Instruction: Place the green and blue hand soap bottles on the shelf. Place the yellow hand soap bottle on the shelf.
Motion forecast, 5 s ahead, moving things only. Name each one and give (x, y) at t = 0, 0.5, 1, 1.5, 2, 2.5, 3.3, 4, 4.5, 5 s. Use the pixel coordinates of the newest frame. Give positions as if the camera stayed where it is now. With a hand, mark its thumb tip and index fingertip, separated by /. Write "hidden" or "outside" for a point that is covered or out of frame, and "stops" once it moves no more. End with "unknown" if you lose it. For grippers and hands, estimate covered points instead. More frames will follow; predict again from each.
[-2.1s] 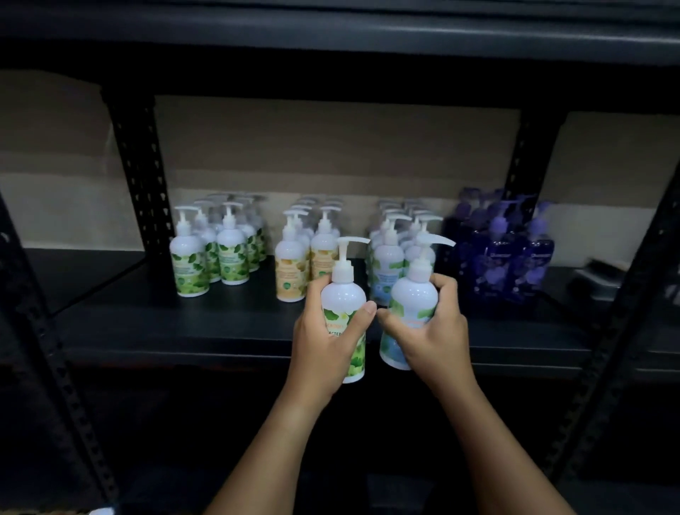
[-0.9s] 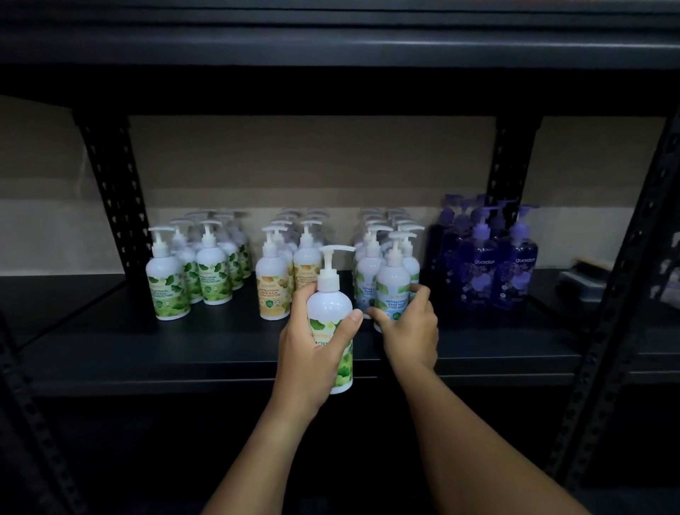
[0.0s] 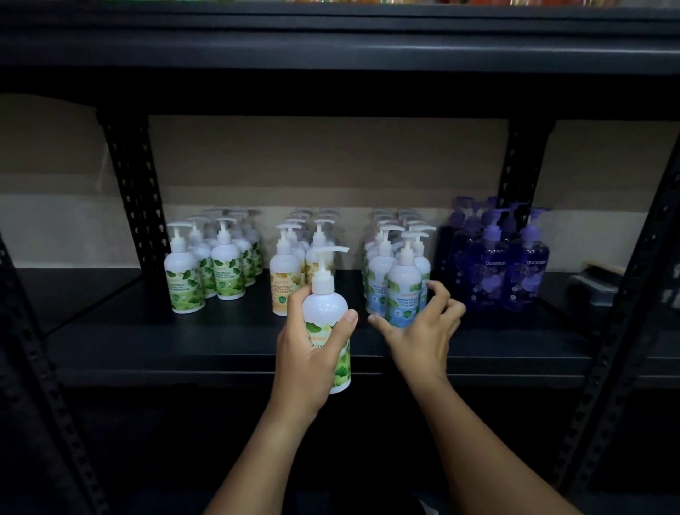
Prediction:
green-label hand soap pump bottle: (326, 328) (248, 325) (204, 303) (214, 284) (215, 275) stops
left hand: (352, 312)/(328, 287) (273, 311)/(248, 290) (223, 292)/(201, 273) (232, 275)/(205, 259) (228, 271)/(201, 253) (226, 273)/(198, 251) (233, 280)/(200, 255) (235, 313)/(156, 267) (148, 421)/(148, 404) outside
right hand: (372, 320)/(427, 286) (276, 343)/(271, 337) (245, 330)/(240, 318) (239, 323)/(237, 315) (239, 320)/(241, 313) (236, 320)/(236, 308) (236, 319)/(236, 308) (228, 327)/(240, 323) (174, 413)/(180, 394) outside

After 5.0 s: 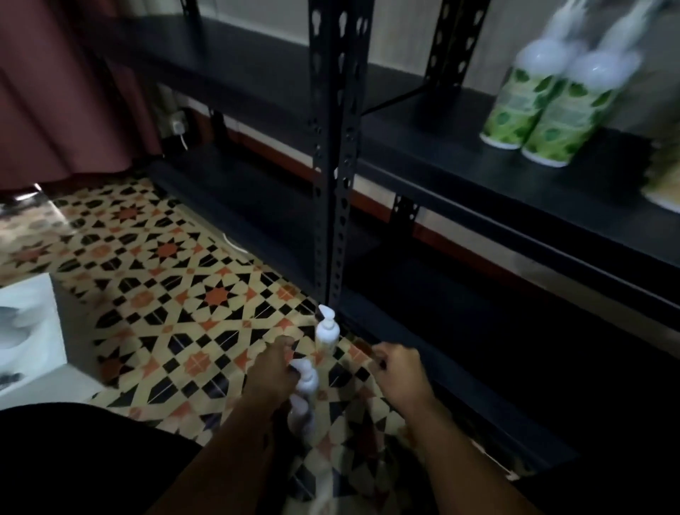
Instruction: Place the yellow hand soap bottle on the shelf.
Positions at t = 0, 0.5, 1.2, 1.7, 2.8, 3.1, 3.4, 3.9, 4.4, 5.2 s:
yellow-label hand soap pump bottle: (327, 333) (324, 330) (334, 352) (386, 367) (507, 468) (505, 469) (521, 472) (511, 449) (543, 483) outside
yellow-label hand soap pump bottle: (305, 382) (303, 379) (292, 356) (326, 341) (407, 413) (407, 420) (414, 425) (420, 414) (423, 418) (555, 376)
left hand: (301, 372)/(295, 347) (304, 392)/(301, 374) (295, 343)/(296, 350) (333, 300)/(334, 319) (427, 419)/(417, 370) (446, 416)/(423, 383) (452, 426)/(425, 376) (437, 397)/(425, 358) (453, 403)/(431, 370) (583, 348)/(566, 305)
right hand: (368, 361)/(372, 355) (323, 339)/(332, 329) (339, 339)/(340, 340) (386, 322)/(385, 342) (451, 415)/(480, 384) (463, 403)/(475, 382) (453, 412)/(496, 379) (477, 397)/(493, 370) (475, 413)/(494, 379) (596, 386)/(645, 347)

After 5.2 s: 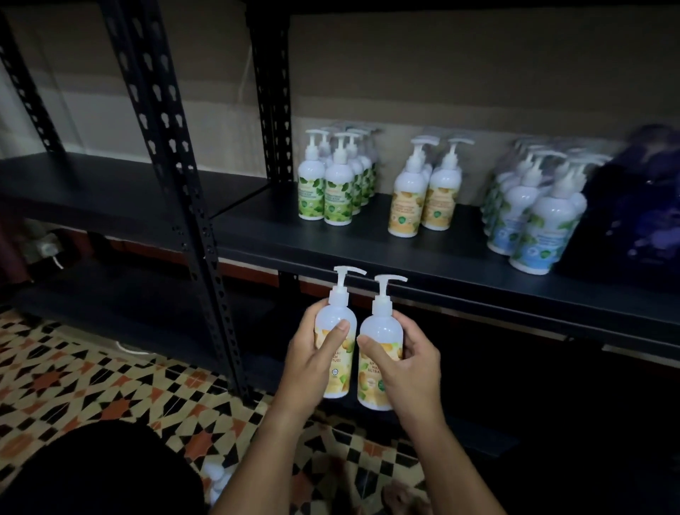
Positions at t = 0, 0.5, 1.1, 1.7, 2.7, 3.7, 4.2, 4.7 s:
yellow-label hand soap pump bottle: (379, 351) (440, 260) (454, 224) (443, 205) stops
yellow-label hand soap pump bottle: (335, 342) (378, 242) (395, 220) (379, 226) (377, 224) (411, 233) (417, 218) (420, 210)
left hand: (345, 321)/(342, 302) (388, 218)/(384, 201) (407, 193)/(401, 182) (388, 202)/(383, 187) (385, 200)/(380, 187) (423, 216)/(415, 194) (433, 208)/(426, 183) (432, 202)/(419, 178)
right hand: (361, 341)/(379, 312) (418, 250)/(445, 221) (430, 222)/(457, 193) (413, 226)/(456, 184) (419, 233)/(452, 199) (438, 250)/(459, 239) stops

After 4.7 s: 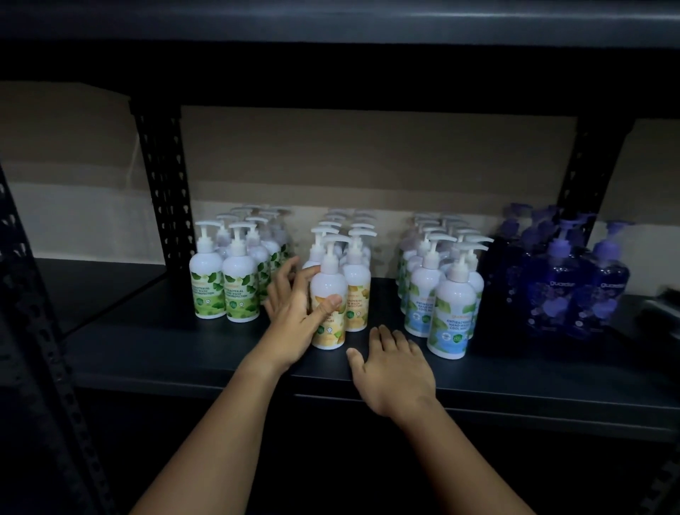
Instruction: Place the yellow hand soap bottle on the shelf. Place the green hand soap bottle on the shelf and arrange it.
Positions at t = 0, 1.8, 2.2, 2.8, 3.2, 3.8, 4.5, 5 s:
green-label hand soap pump bottle: hidden hidden hidden outside (36, 450) (68, 450) (39, 473) (43, 465)
right hand: (353, 347)/(377, 326) outside outside (145, 482)/(149, 452) (185, 369)/(186, 343) (188, 380)/(200, 344) stops

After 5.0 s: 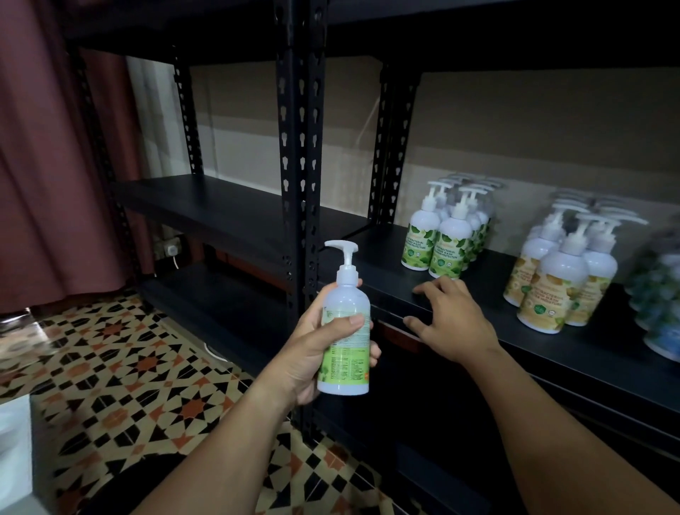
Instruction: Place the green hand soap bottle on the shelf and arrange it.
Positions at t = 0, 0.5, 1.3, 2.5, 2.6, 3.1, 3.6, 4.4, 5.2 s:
green-label hand soap pump bottle: (345, 330) (346, 323) (346, 333) (409, 255) (412, 256) (417, 259) (424, 250) (430, 245) (428, 245)
left hand: (368, 322)/(368, 285) (362, 317)/(366, 278) (372, 333)/(364, 267) (427, 261)/(417, 222) (431, 260)/(417, 224) (435, 280)/(412, 226) (439, 280)/(416, 249) (447, 274)/(419, 244) (436, 279)/(415, 246)
right hand: (404, 314)/(416, 286) (404, 315)/(415, 287) (404, 315)/(415, 288) (424, 322)/(420, 289) (424, 322)/(421, 290) (425, 320)/(424, 287) (422, 321)/(428, 287) (422, 320)/(427, 287) (462, 196)/(468, 201)

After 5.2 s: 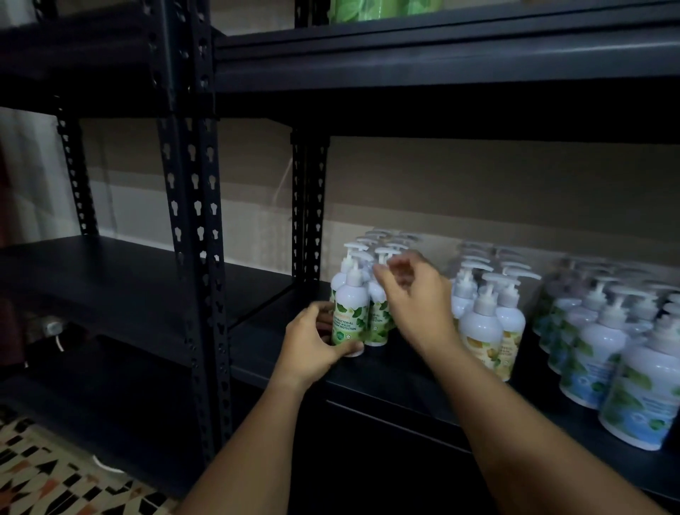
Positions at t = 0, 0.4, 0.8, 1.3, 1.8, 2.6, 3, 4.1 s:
left hand: (362, 349)/(338, 313) (355, 352)/(335, 323) (359, 353)/(336, 323) (358, 336)/(322, 286) (355, 323)/(356, 269) (340, 259)/(375, 277) (345, 260)/(367, 273) (344, 262)/(370, 274)
right hand: (376, 263)/(383, 267) (370, 251)/(369, 251) (375, 261)/(380, 259) (328, 345)/(401, 291) (319, 342)/(402, 266) (318, 332)/(400, 261) (320, 336)/(407, 266) (335, 319)/(406, 267)

